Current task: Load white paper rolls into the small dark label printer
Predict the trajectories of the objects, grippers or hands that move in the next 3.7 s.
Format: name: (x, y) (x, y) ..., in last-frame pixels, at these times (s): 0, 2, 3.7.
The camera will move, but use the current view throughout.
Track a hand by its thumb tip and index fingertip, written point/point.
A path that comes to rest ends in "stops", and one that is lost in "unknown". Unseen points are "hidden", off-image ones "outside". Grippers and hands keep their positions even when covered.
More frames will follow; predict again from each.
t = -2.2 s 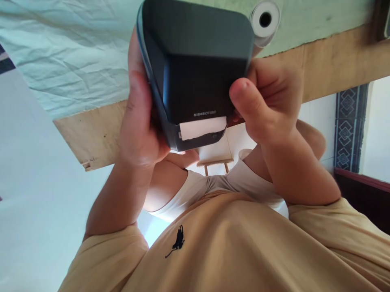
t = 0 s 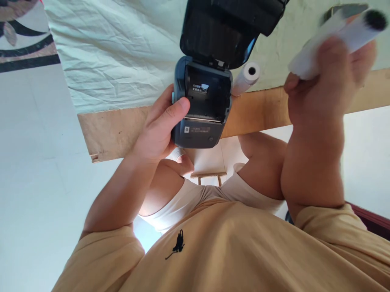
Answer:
thick white paper roll with small core: (246, 79) (217, 93) hidden
left hand: (184, 92)/(201, 87) (186, 99)/(198, 86) (182, 125)/(191, 81)

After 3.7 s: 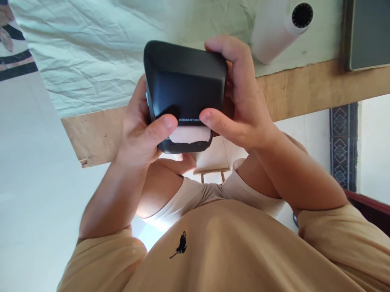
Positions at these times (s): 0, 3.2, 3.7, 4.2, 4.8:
thin white paper roll with wide black core: (283, 29) (283, 29) (283, 31) (271, 48) (277, 51)
left hand: (158, 128)/(168, 74) (115, 82)/(179, 80) (121, 82)/(177, 78) (143, 85)/(178, 80) (145, 85)/(179, 75)

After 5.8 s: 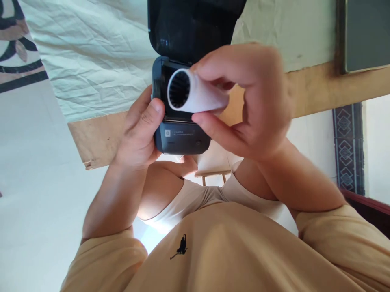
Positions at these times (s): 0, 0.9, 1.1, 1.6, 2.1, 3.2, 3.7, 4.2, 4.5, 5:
small dark label printer: (182, 105) (184, 99) (184, 98) (184, 97) (183, 104) (173, 100) (170, 99) (182, 94) (183, 94) (187, 93)
thin white paper roll with wide black core: (196, 92) (188, 101) (186, 104) (186, 106) hidden hidden hidden (182, 108) (186, 107) (190, 112)
left hand: (152, 97)/(173, 93) (147, 101)/(172, 92) (148, 100)/(168, 98) (172, 125)/(174, 94) (170, 137)/(168, 86) (135, 107)/(166, 80) (117, 81)/(154, 102) (113, 89)/(177, 85) (128, 92)/(176, 89) (143, 100)/(174, 84)
right hand: (196, 108)/(196, 68) (209, 94)/(189, 86) (200, 97)/(195, 95) (207, 119)/(202, 105) (212, 104)/(218, 100) (185, 113)/(220, 133) (187, 120)/(220, 132) (230, 88)/(214, 110) (205, 92)/(198, 99) (202, 116)/(186, 87)

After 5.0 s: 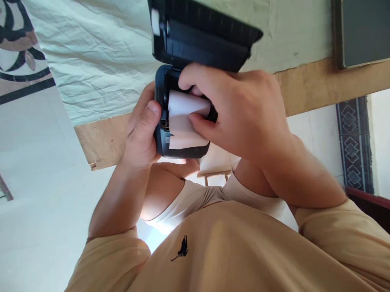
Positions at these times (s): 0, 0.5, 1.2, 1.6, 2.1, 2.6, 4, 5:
small dark label printer: (185, 93) (181, 98) (181, 97) (181, 98) (181, 98) (182, 98) (182, 100) (181, 110)
thick white paper roll with small core: (226, 74) (226, 74) (226, 74) (226, 74) (226, 74) (226, 74) (232, 88) (191, 84)
thin white paper roll with wide black core: (188, 112) (302, 26) (297, 32) (302, 35) (270, 58) (272, 40) stops
left hand: (143, 101)/(173, 86) (145, 96)/(162, 75) (140, 113)/(161, 76) (142, 112)/(162, 76) (148, 106)/(164, 76) (149, 102)/(165, 75) (144, 107)/(164, 75) (141, 114)/(164, 84)
right hand: (200, 115)/(183, 87) outside (295, 55)/(296, 22) (280, 46)/(293, 45) (259, 74)/(261, 46) (262, 74)/(269, 37) (234, 106)/(223, 66) (198, 91)/(192, 65)

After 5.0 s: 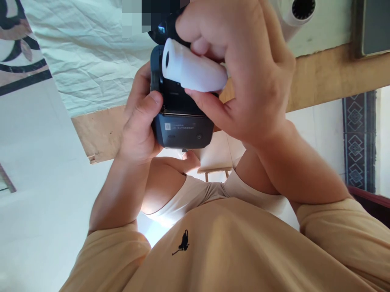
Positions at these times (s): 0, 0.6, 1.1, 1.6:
small dark label printer: (183, 99) (176, 93) (183, 91) (184, 97)
thick white paper roll with small core: (194, 70) (179, 100) (186, 104) hidden
left hand: (139, 101)/(165, 70) (143, 99)/(169, 72) (167, 133)/(164, 62) (172, 133)/(167, 68)
right hand: (202, 76)/(195, 46) (190, 118)/(192, 117) (218, 95)/(220, 64) (212, 91)/(208, 55)

